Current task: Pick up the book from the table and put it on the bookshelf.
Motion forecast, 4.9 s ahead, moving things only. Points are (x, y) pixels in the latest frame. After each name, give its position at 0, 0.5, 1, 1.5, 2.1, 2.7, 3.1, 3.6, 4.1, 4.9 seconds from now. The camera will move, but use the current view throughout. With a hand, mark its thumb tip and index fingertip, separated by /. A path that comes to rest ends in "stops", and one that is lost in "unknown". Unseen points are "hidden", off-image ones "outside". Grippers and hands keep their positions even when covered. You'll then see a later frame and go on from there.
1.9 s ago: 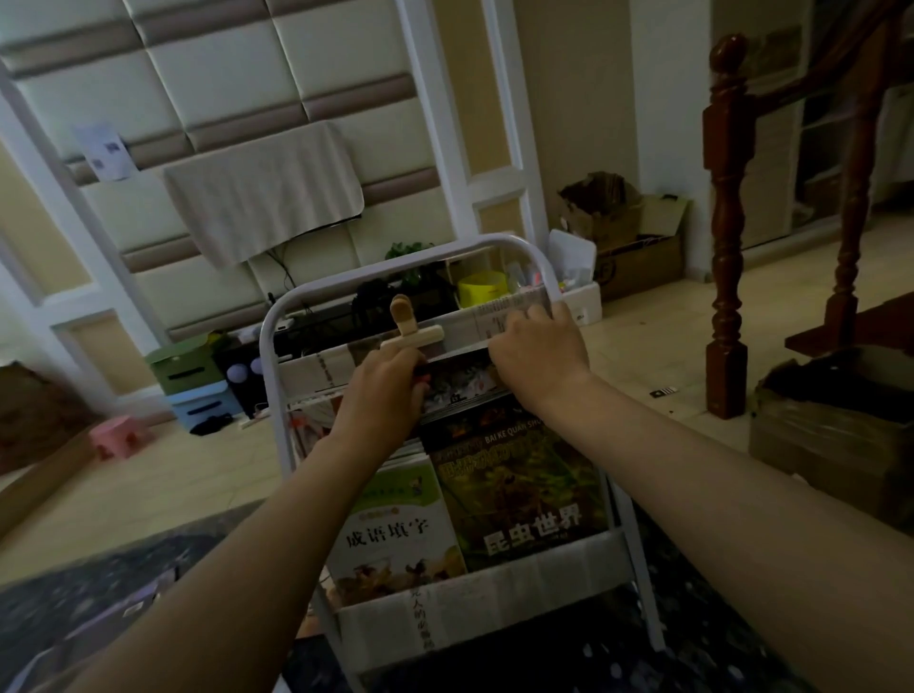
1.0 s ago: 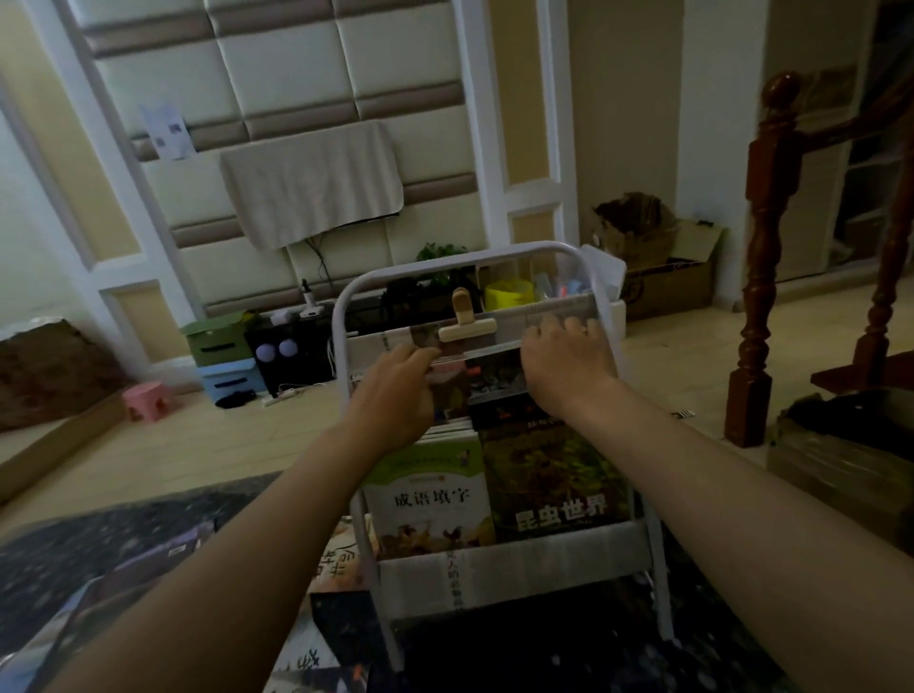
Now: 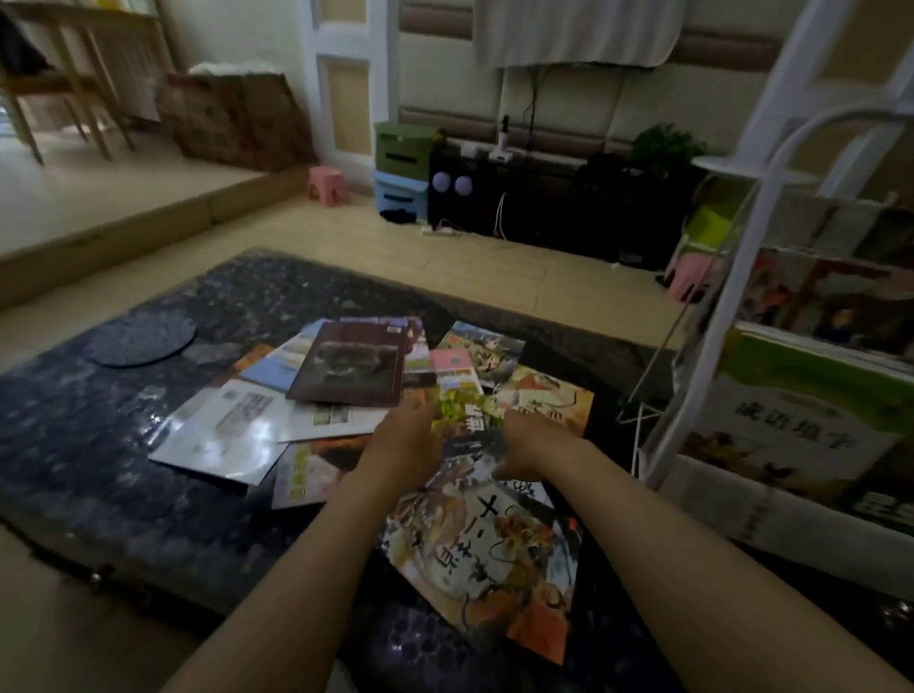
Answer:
zodiac picture book (十二生肖): (468, 550) (475, 565) (476, 557) (477, 481) (483, 420) (483, 429) (536, 364) outside (911, 262) (845, 294)
left hand: (437, 436)/(441, 423) (468, 469)/(471, 449) (468, 457)/(473, 437) (453, 424)/(451, 420) (445, 410)/(441, 366) (457, 405)/(455, 362) (506, 333)/(498, 273) (883, 113)/outside (827, 194)/(858, 146) (767, 270)/(785, 222)
right hand: (494, 480)/(506, 446) (487, 527)/(506, 495) (488, 517)/(509, 490) (486, 441)/(509, 424) (513, 392)/(495, 356) (521, 400)/(509, 365) (599, 325)/(572, 269) outside outside outside

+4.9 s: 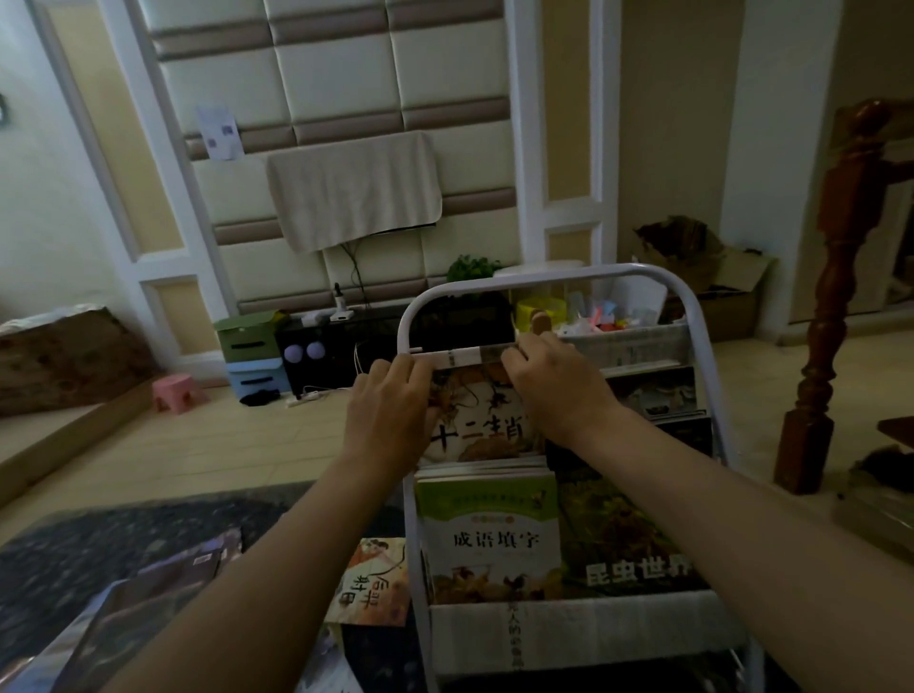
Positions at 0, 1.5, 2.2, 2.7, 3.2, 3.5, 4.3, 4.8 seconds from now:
zodiac picture book (十二生肖): (478, 419) (460, 427) stops
yellow-orange picture book (后羿射日): (371, 582) (371, 582) (371, 582) (356, 582) (327, 559) (301, 557) (252, 633) (271, 517)
left hand: (428, 416)/(420, 379) (247, 577)/(251, 529) outside/(290, 670) (283, 682)/(291, 650) (267, 670)/(280, 646) (264, 665)/(268, 623) (237, 623)/(196, 558) (237, 491)/(223, 416)
right hand: (537, 378)/(522, 366) (311, 548)/(309, 517) (360, 633)/(386, 609) (365, 612)/(405, 596) (363, 540)/(379, 549) (347, 532)/(331, 522) (306, 585)/(293, 562) (324, 446)/(292, 406)

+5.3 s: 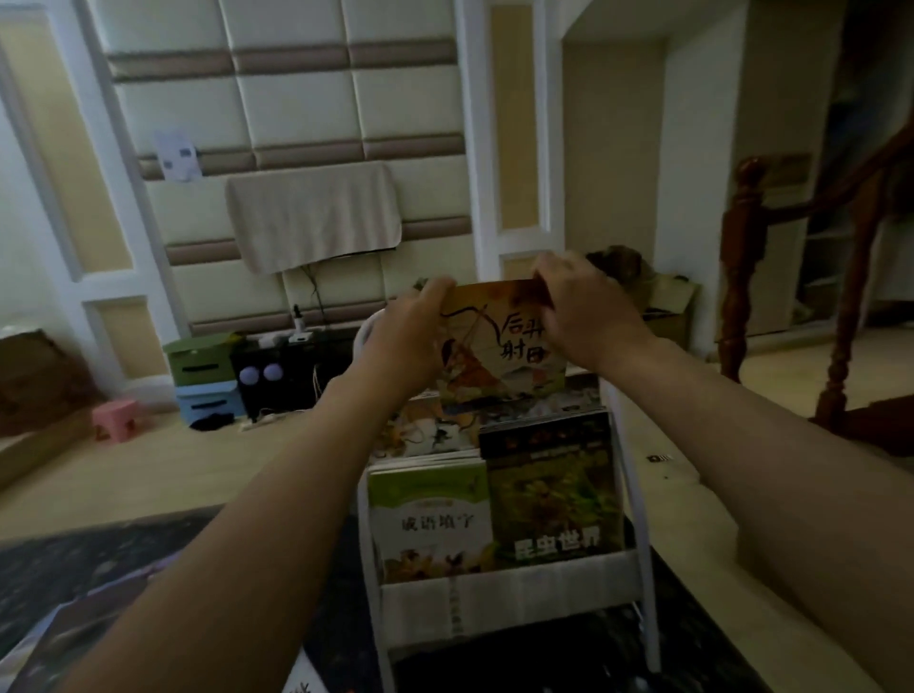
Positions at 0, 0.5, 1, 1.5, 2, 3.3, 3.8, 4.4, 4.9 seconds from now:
yellow-orange picture book (后羿射日): (500, 343) (525, 390) (524, 403) (524, 401) (541, 396) stops
gray picture book with orange figure (沉香救母): outside outside outside outside outside outside outside outside (286, 679)
left hand: (444, 336)/(456, 280) (481, 392)/(476, 356) (479, 424)/(480, 388) (484, 413)/(486, 376) (327, 474)/(333, 439) outside/(255, 692) outside/(268, 686) (240, 679)/(217, 605) (240, 675)/(230, 620)
right hand: (553, 299)/(540, 278) (588, 370)/(579, 358) (587, 395)/(583, 392) (582, 383)/(570, 378) (393, 475)/(385, 458) outside/(322, 674) outside/(300, 671) (306, 646)/(257, 601) (336, 640)/(287, 587)

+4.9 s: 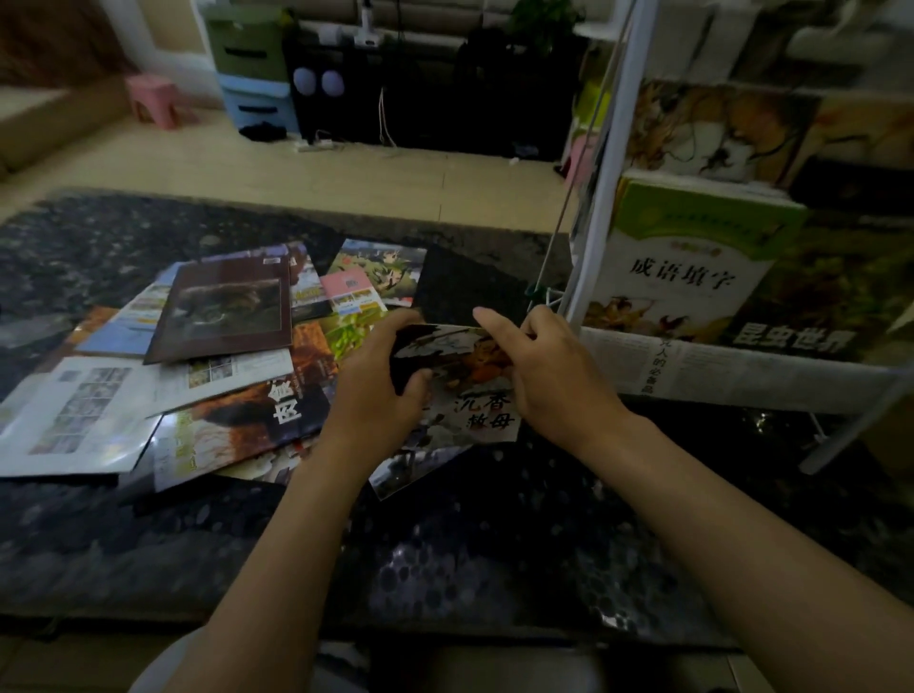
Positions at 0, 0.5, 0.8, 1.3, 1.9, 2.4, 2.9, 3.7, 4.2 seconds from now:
gray picture book with orange figure (沉香救母): (457, 386) outside outside (745, 119) (709, 142) (710, 134) stops
blue-white monkey picture book (猴子捞月): (411, 469) (411, 469) (411, 469) (411, 469) (411, 469) (411, 469) (411, 469) (409, 409) (412, 401)
left hand: (428, 370)/(421, 316) outside outside (633, 121)/(657, 54) (629, 147)/(651, 70) (586, 144)/(578, 47) (397, 389)/(379, 338) (423, 408)/(383, 353) (400, 377)/(372, 350)
right hand: (523, 367)/(480, 300) outside outside (787, 120)/(783, 76) (769, 123)/(753, 91) (677, 124)/(670, 99) (438, 394)/(470, 352) (430, 443)/(465, 419) (437, 438)/(466, 413)

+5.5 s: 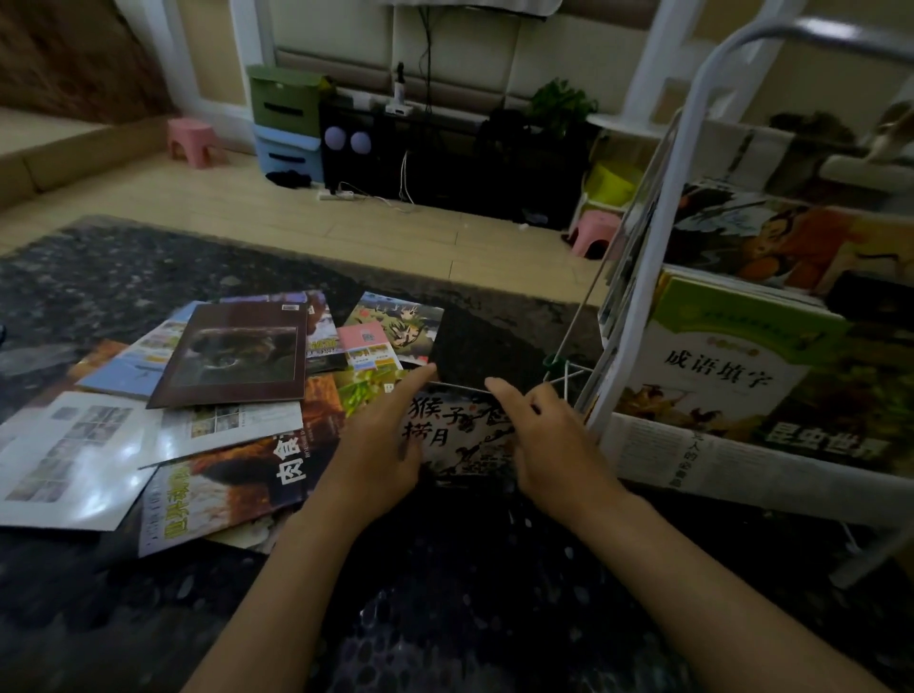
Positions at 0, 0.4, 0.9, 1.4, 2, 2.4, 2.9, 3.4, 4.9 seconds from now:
blue-white monkey picture book (猴子捞月): (460, 432) (524, 402) outside outside (891, 261) (880, 266) (893, 262) stops
green insect book (昆虫世界): (368, 389) (368, 389) (368, 389) (368, 389) (368, 389) (368, 389) (368, 389) (368, 389) (392, 411)
left hand: (415, 440)/(433, 362) (488, 410)/(507, 307) outside (886, 206)/outside (833, 267)/(877, 196) (846, 260)/(840, 226) (833, 220)/(846, 167) (564, 212)/(564, 162) (381, 470)/(328, 427)
right hand: (520, 442)/(489, 370) (622, 395)/(591, 305) outside outside outside outside outside (661, 232)/(634, 175) (390, 476)/(387, 426)

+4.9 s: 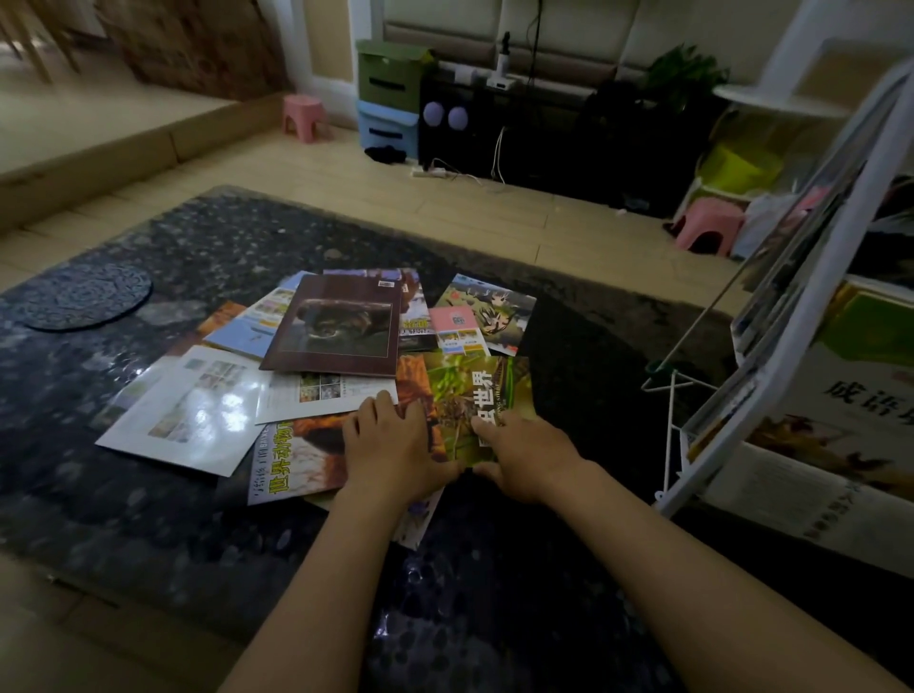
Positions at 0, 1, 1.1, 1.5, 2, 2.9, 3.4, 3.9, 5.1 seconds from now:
green insect book (昆虫世界): (478, 400) (525, 438) (535, 452) (573, 408) outside outside outside outside outside
left hand: (465, 460)/(415, 408) (456, 449)/(424, 374) (446, 442)/(420, 381) (547, 383)/(522, 382) outside outside outside outside (726, 296)/(698, 223)
right hand: (472, 466)/(472, 415) (535, 494)/(526, 470) (551, 518)/(536, 493) (593, 534)/(592, 490) outside outside outside outside (801, 318)/(804, 236)

